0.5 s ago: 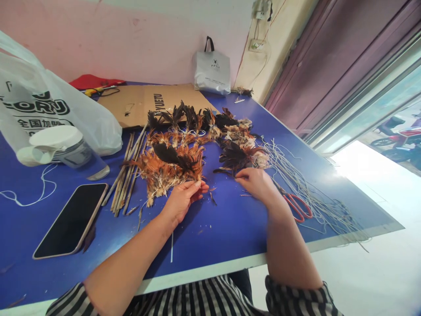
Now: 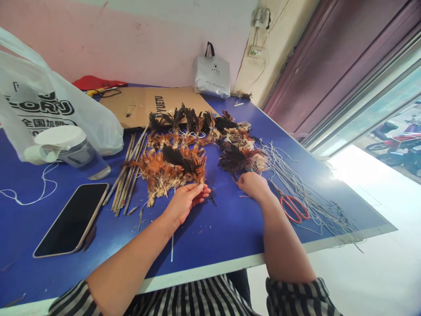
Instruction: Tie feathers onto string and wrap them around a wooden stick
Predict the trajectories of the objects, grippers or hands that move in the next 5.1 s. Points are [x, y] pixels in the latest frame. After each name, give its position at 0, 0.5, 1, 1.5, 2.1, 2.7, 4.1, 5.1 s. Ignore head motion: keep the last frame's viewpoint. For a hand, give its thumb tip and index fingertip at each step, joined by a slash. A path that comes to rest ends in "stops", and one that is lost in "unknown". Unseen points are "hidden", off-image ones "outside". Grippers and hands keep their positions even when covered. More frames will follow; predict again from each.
bunch of black and brown feathers: [191, 164] [193, 167] [196, 165] [206, 176] [208, 171] [202, 163] [223, 189] [218, 180]
left hand: [204, 186]/[206, 187] [207, 189]/[210, 189] [210, 190]/[211, 193] [208, 190]/[209, 197] [209, 193]/[211, 198] [204, 185]/[204, 189] [210, 208]/[206, 218] [209, 199]/[206, 206]
right hand: [240, 183]/[240, 186] [210, 182]/[211, 184] [208, 185]/[209, 186] [205, 188]/[205, 185] [206, 188]/[207, 186] [205, 186]/[207, 188] [219, 198]/[213, 192] [210, 192]/[211, 192]

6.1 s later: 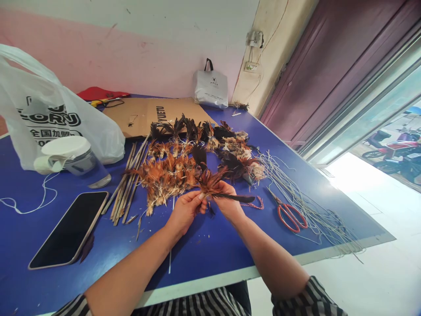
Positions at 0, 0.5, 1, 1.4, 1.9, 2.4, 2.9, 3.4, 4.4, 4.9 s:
bunch of black and brown feathers: [210, 182] [210, 179] [211, 181] [208, 184] [196, 175] [205, 177] [213, 179] [214, 180] [193, 169] [196, 169]
left hand: [207, 195]/[207, 201] [205, 194]/[205, 200] [207, 202]/[207, 210] [207, 203]/[210, 210] [204, 194]/[206, 197] [209, 200]/[211, 202] [211, 203]/[212, 209] [211, 203]/[211, 208] [198, 189]/[200, 191] [201, 190]/[203, 192]
right hand: [206, 193]/[211, 192] [206, 192]/[204, 191] [207, 195]/[204, 192] [205, 198]/[203, 197] [201, 205]/[201, 185] [203, 202]/[208, 194] [205, 196]/[204, 197] [204, 195]/[203, 197] [220, 176]/[219, 176] [215, 187]/[215, 188]

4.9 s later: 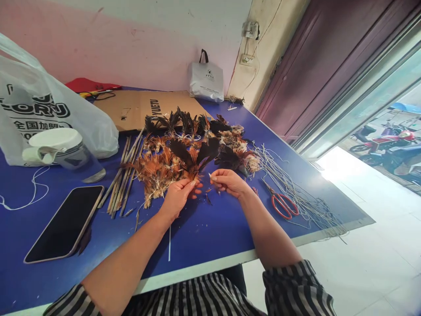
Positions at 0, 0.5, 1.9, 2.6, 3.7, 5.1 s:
bunch of black and brown feathers: [193, 162] [200, 168] [199, 175] [194, 167] [200, 170] [198, 167]
left hand: [199, 182]/[201, 184] [202, 187]/[203, 191] [198, 187]/[202, 190] [199, 185]/[200, 192] [202, 189]/[203, 191] [206, 188]/[206, 191]
right hand: [212, 179]/[212, 180] [203, 188]/[203, 189] [201, 184]/[200, 185] [201, 185]/[199, 186] [198, 185]/[203, 191] [247, 186]/[245, 186]

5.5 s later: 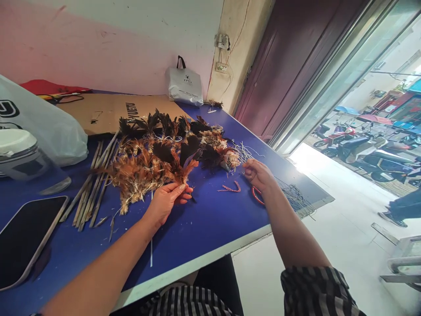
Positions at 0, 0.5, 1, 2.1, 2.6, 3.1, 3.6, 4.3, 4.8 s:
bunch of black and brown feathers: [179, 164] [177, 163] [177, 167] [180, 167] [185, 167] [189, 165] [194, 163] [200, 172] [202, 171]
short thin string: [243, 171] [194, 188] [183, 188] [185, 189] hidden hidden hidden hidden hidden
left hand: [187, 186]/[189, 188] [185, 187]/[188, 187] [185, 188]/[186, 190] [185, 188]/[187, 190] [188, 189]/[186, 194] [185, 199]/[185, 206] [185, 184]/[185, 189] [179, 191]/[179, 200] [186, 187]/[188, 192]
right hand: [247, 161]/[248, 163] [199, 185]/[197, 187] [189, 189]/[183, 185] [190, 188]/[188, 191] [189, 187]/[188, 189] [182, 192]/[185, 194] [187, 182]/[185, 183] [182, 191]/[183, 194] unknown

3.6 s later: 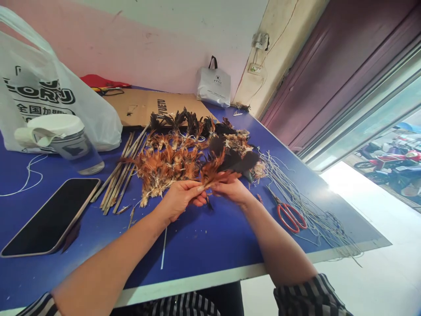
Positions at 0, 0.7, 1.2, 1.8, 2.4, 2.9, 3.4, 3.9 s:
bunch of black and brown feathers: [220, 169] [224, 179] [229, 180] [200, 167] [199, 165] [208, 170] [202, 172] [199, 171]
left hand: [207, 189]/[207, 195] [198, 194]/[198, 204] [209, 194]/[210, 199] [198, 190]/[201, 186] [197, 188]/[201, 184] [203, 194]/[206, 190] [204, 195]/[206, 199] [202, 193]/[206, 193]
right hand: [210, 188]/[207, 188] [202, 196]/[202, 199] unknown

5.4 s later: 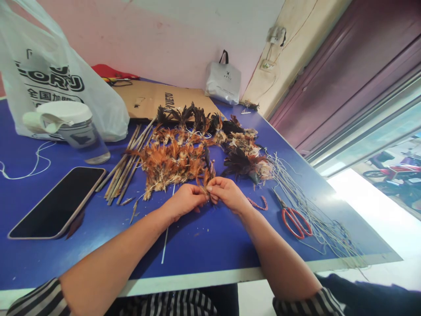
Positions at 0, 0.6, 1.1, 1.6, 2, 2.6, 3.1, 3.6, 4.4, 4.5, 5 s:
bunch of black and brown feathers: [207, 175] [214, 174] [214, 179] [215, 178] [214, 179] [211, 184] [209, 182] [206, 183] [206, 181] stops
left hand: [212, 198]/[209, 203] [209, 199]/[210, 201] [205, 202]/[204, 194] [208, 196]/[205, 195] [210, 191]/[205, 194] [211, 196]/[205, 195] [210, 201]/[208, 201] [207, 197]/[203, 197] stops
right hand: [207, 188]/[210, 191] [206, 187]/[209, 190] [201, 192]/[205, 195] [204, 189]/[208, 192] [207, 187]/[211, 190] [209, 181]/[209, 188] [205, 183]/[208, 192] [213, 188]/[210, 188] [210, 197]/[206, 199] stops

